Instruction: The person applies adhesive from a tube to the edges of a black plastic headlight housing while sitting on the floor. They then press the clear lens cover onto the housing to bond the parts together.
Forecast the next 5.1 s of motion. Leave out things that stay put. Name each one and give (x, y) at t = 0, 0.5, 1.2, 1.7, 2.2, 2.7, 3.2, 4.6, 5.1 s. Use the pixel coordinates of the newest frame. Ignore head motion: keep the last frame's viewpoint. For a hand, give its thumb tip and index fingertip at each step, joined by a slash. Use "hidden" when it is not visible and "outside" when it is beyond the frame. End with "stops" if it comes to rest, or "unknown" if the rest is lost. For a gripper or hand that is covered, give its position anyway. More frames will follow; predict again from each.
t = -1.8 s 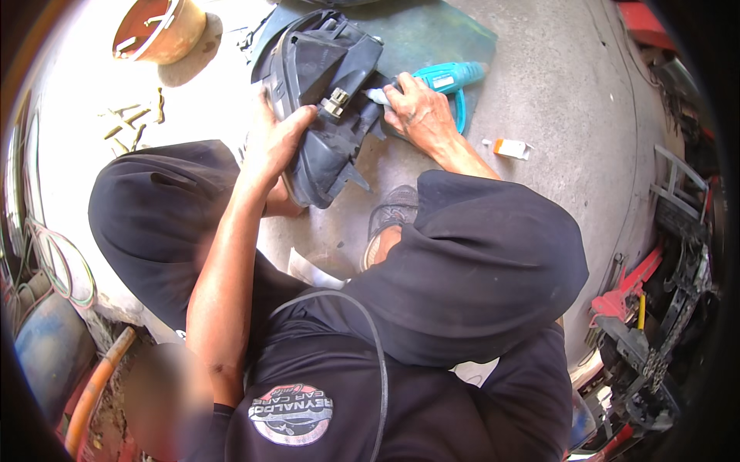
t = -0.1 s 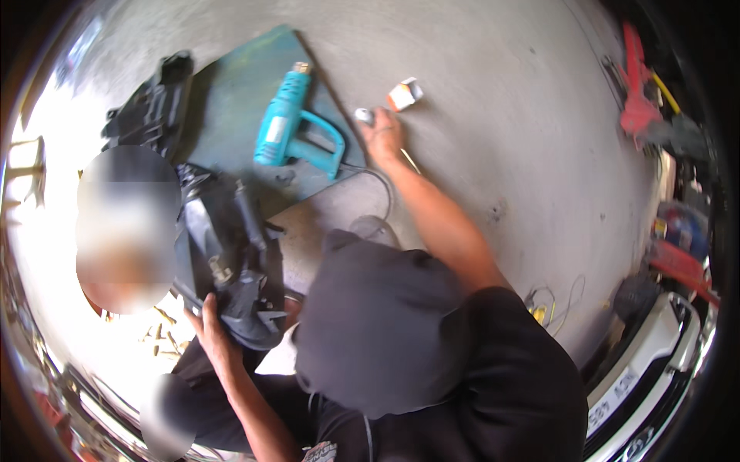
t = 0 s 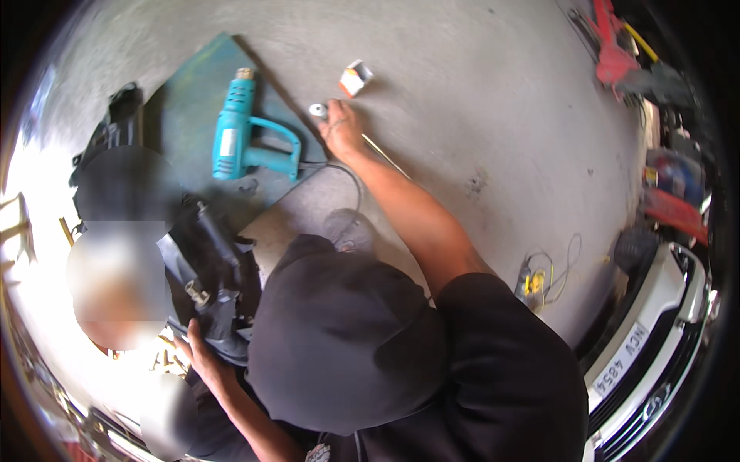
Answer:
black plastic headlight housing: (208, 283) (205, 279) (194, 290) stops
left hand: (193, 323)/(180, 316) (185, 324)/(178, 315) (193, 318)/(173, 312) (194, 311)/(173, 310) (197, 308)/(176, 309) unknown
right hand: (324, 125)/(330, 109) (444, 157)/(450, 142) (367, 164)/(369, 154) (207, 242)/(202, 236) (213, 241)/(208, 235) (219, 243)/(214, 240) (225, 249)/(218, 247) (263, 202)/(260, 196) (373, 188)/(372, 183)

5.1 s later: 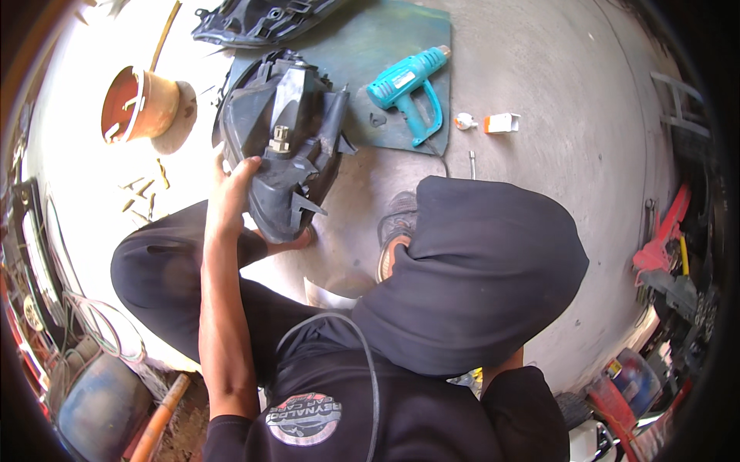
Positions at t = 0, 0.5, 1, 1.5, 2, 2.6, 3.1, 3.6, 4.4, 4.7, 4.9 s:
black plastic headlight housing: (281, 139) (292, 132) (282, 118) (295, 133) stops
left hand: (255, 158)/(242, 144) (265, 151)/(249, 137) (242, 156)/(225, 149) (263, 153)/(248, 142) (277, 148)/(247, 137) (283, 150)/(250, 138) (285, 149)/(252, 136) (283, 149)/(250, 137) (279, 150)/(251, 133) (279, 149)/(249, 134) (275, 150)/(245, 135)
right hand: (454, 200)/(453, 197) (455, 217)/(461, 211) (511, 229)/(518, 226) (515, 225)/(516, 225) (412, 133)/(412, 128) (335, 114)/(333, 106) (338, 121)/(335, 115) (346, 137)/(341, 132) (345, 134)/(338, 129) (347, 133)/(336, 127) (369, 125)/(366, 116)

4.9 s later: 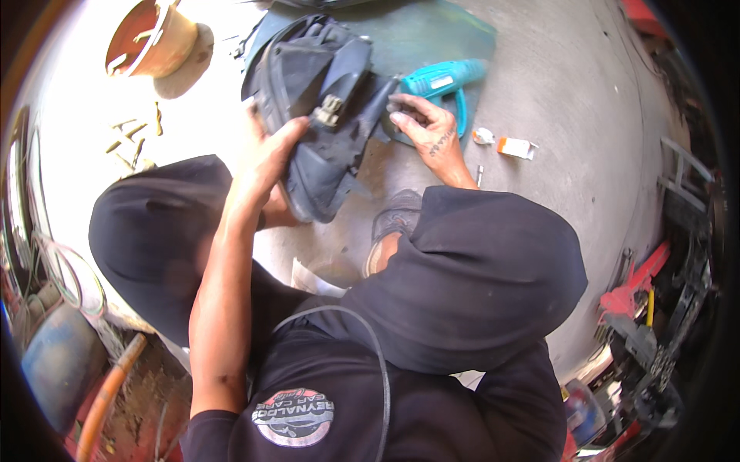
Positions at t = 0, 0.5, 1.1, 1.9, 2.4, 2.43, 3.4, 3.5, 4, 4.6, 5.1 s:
small white adhesive bottle: (482, 136) (482, 136) (457, 115) (372, 101) (367, 97) (367, 97) (366, 97) (365, 99) (366, 99) (366, 108) (366, 112)
right hand: (397, 119)/(394, 109) (476, 149)/(494, 146) (455, 128)/(466, 111) (391, 106)/(389, 99) (386, 101)/(384, 96) (386, 101)/(384, 96) (384, 100)/(383, 96) (383, 102)/(383, 99) (383, 103)/(383, 100) (384, 111)/(383, 106) (383, 115)/(375, 104)

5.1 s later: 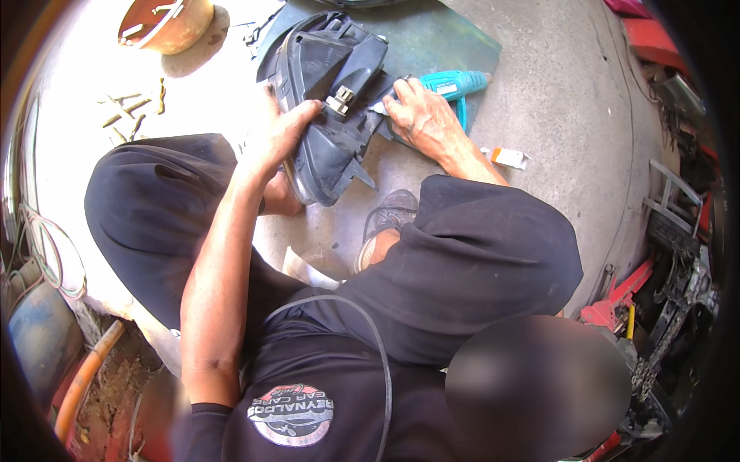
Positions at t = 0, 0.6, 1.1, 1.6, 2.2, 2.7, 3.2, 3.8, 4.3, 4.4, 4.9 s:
black plastic headlight housing: (328, 102) (329, 101) (329, 101) (329, 101) (329, 101) (330, 101) (329, 101) (327, 102) (312, 96) (303, 88) (309, 84)
small white adhesive bottle: (382, 107) (381, 109) (382, 112) (381, 114) (381, 117) (382, 116) (382, 120) (390, 105) (478, 139) (485, 158) (491, 175)
left hand: (313, 107)/(281, 87) (312, 105)/(281, 85) (313, 105)/(285, 85) (313, 105)/(279, 84) (313, 104)/(280, 84) (316, 104)/(280, 87) (317, 104)/(279, 88) (313, 105)/(280, 85) (287, 91)/(265, 60) (277, 71)/(266, 48) (261, 68)/(254, 57)
right hand: (397, 112)/(391, 100) (396, 114)/(392, 102) (398, 117)/(392, 104) (400, 122)/(392, 107) (401, 126)/(392, 109) (403, 127)/(392, 108) (403, 130)/(393, 114) (404, 121)/(398, 97) (469, 143)/(477, 131) (475, 162)/(485, 154) (472, 170)/(480, 172)

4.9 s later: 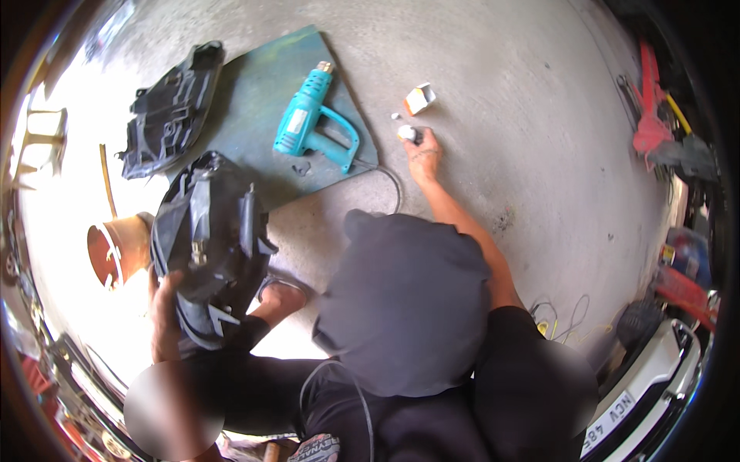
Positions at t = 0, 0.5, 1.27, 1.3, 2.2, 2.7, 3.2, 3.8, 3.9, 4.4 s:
small white adhesive bottle: (407, 133) (389, 133) stops
left hand: (171, 281)/(168, 265) (151, 274)/(162, 263) (154, 280)/(160, 270) (154, 280)/(160, 270) (171, 275)/(168, 260) (160, 262)/(175, 254) (162, 258)/(177, 247) stops
right hand: (397, 138)/(407, 132) (446, 165)/(458, 152) (468, 173)/(468, 168) (468, 173)/(468, 168) (439, 166)/(442, 162) (230, 193)/(226, 187) (227, 192)/(222, 187) (230, 206)/(222, 204) (229, 204)/(222, 201) (228, 192)/(220, 190)

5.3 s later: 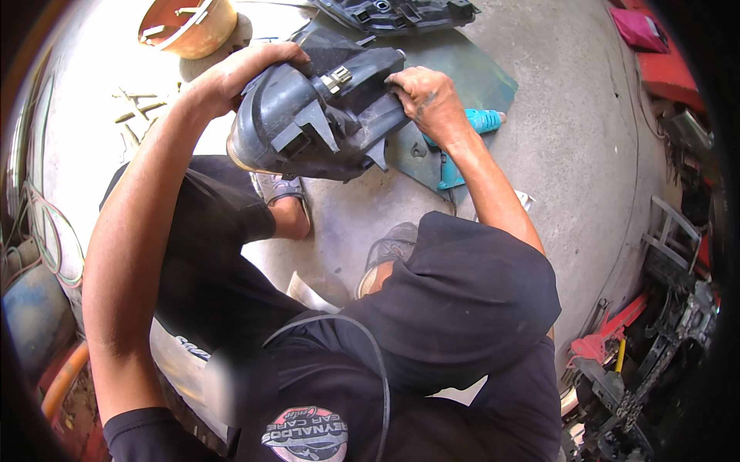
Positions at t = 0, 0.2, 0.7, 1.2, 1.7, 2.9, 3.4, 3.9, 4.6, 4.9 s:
black plastic headlight housing: (317, 109) (320, 103) (322, 107) (313, 107) (330, 99) stops
small white adhesive bottle: (488, 193) (488, 193) (488, 193) (497, 197) (439, 100) (413, 90) (413, 89) (412, 89) (406, 91) (403, 93)
left hand: (288, 54)/(306, 64) (295, 52)/(306, 64) (272, 54)/(273, 62) (264, 72)/(277, 61) (290, 53)/(301, 65) (290, 64)/(307, 56) (291, 53)/(307, 62) (292, 53)/(307, 63) (291, 60)/(308, 60) (299, 47)/(309, 66)
right hand: (395, 88)/(390, 79) (408, 84)/(407, 70) (477, 224)/(492, 223) (485, 199)/(496, 200) (452, 118)/(451, 99) (435, 97)/(428, 84) (437, 96)/(431, 84) (434, 95)/(429, 84) (430, 98)/(425, 87) (427, 100)/(421, 87)

